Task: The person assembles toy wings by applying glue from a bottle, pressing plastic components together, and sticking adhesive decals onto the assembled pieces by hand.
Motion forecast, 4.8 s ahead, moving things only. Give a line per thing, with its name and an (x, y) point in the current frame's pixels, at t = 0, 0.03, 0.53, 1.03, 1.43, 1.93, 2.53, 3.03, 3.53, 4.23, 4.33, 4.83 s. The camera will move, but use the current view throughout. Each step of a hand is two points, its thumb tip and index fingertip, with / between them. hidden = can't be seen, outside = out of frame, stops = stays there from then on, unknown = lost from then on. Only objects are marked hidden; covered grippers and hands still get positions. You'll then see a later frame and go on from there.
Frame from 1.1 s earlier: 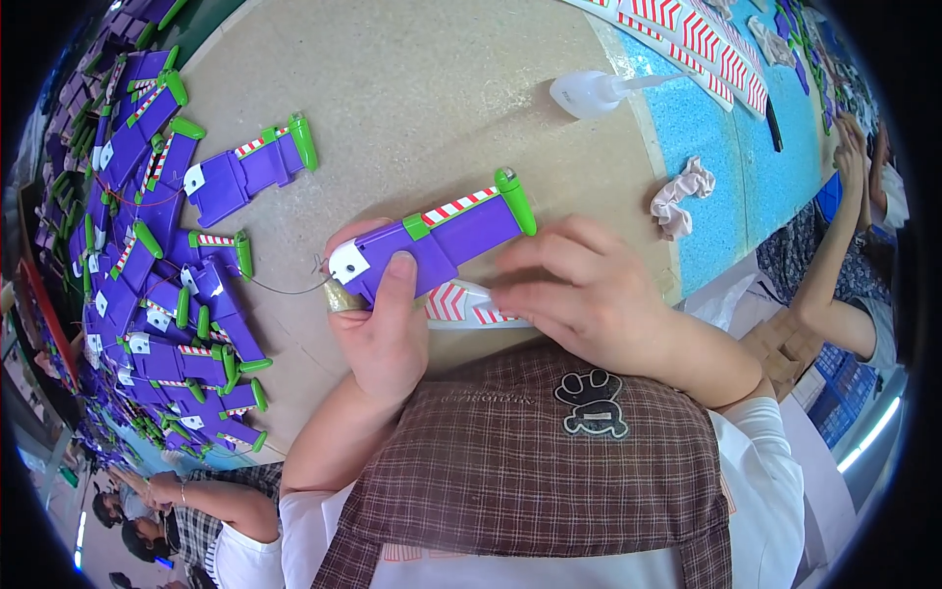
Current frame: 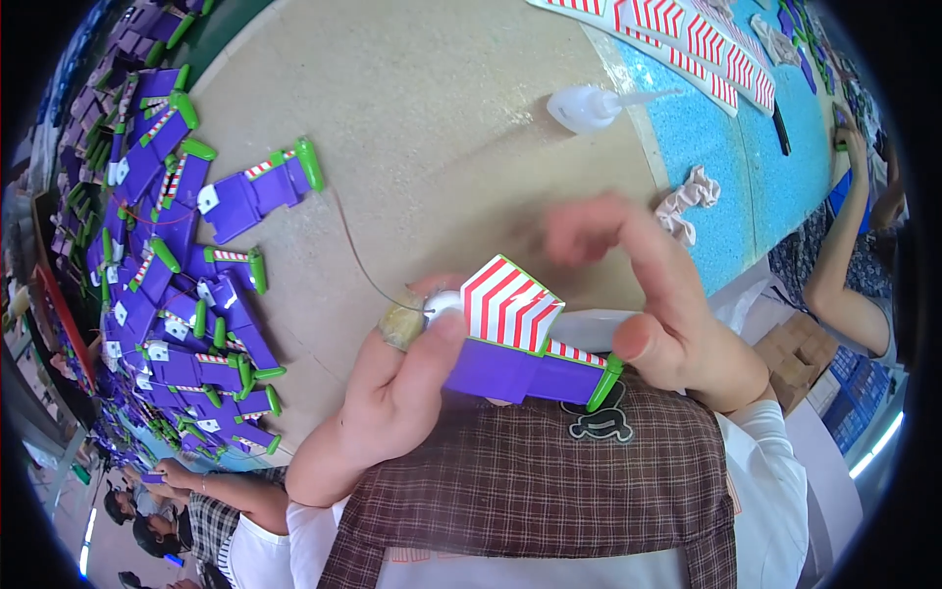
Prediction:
purple toy wing with green tip: (523, 361) (513, 357) (384, 330) hidden outside stops
purple toy wing with green tip: hidden hidden hidden hidden outside (432, 292) (438, 274) (465, 275) (467, 249) (487, 290) (493, 299) (331, 272)
white glue bottle with long nozzle: (586, 107) (586, 107) (586, 107) (586, 107) (586, 107) (586, 107) (662, 286) (670, 317) (676, 303) (488, 128) stops
white decal backing strip: (589, 328) (589, 328) (589, 328) (589, 328) (589, 328) (589, 328) (589, 328) (589, 328) (589, 328) (589, 328) (589, 328) (525, 338)
red and white chevron decal: (511, 305) (501, 301) (467, 78) outside outside stops
red and white chevron decal: (460, 350) (460, 350) (460, 350) (460, 350) (460, 350) (460, 350) (460, 350) (460, 350) (460, 350) (460, 350) (460, 350) (429, 345)
left hand: (468, 332)/(477, 289) (455, 325)/(469, 282) (425, 350)/(369, 242) outside outside (380, 284)/(355, 250) (372, 273)/(392, 256) (418, 284)/(417, 268) (436, 311)/(431, 305) (441, 275)/(450, 254) (459, 289)/(463, 265) (284, 293)/(264, 265)
right hand: (638, 351)/(590, 234) (607, 379)/(580, 280) (469, 280)/(459, 260) (457, 274)/(452, 263) (457, 290)/(445, 258) (491, 301)/(472, 252) (618, 333)/(648, 233) (630, 385)/(658, 276) (634, 361)/(663, 262) (539, 332)/(532, 252) (528, 339)/(515, 268) (463, 353)/(456, 317)

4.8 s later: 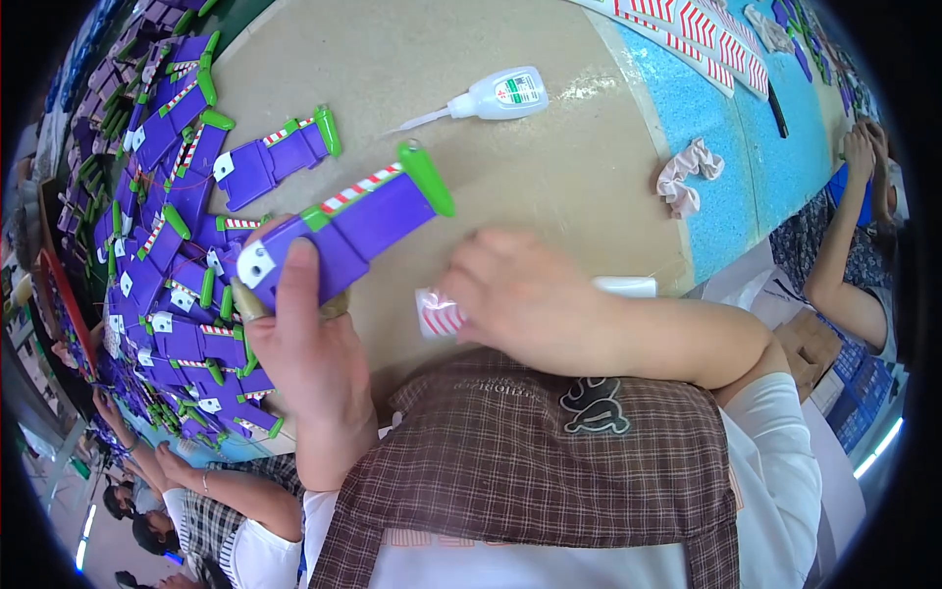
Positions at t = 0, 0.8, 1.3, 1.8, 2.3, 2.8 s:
purple toy wing with green tip: (346, 233) (472, 256) (523, 328) (482, 285) (356, 177) hidden
white decal backing strip: (537, 302) (514, 273) stops
red and white chevron decal: (440, 314) (539, 306) (525, 284) (496, 240) hidden hidden
left hand: (298, 250)/(279, 225) (451, 256)/(445, 227) (532, 351)/(516, 282) (455, 284)/(440, 224) (347, 143)/(364, 126) unknown
right hand: (474, 325)/(468, 286) (571, 277)/(567, 270) (554, 270)/(558, 260) (566, 357)/(574, 308) (497, 239)/(503, 208) (501, 294)/(482, 269)

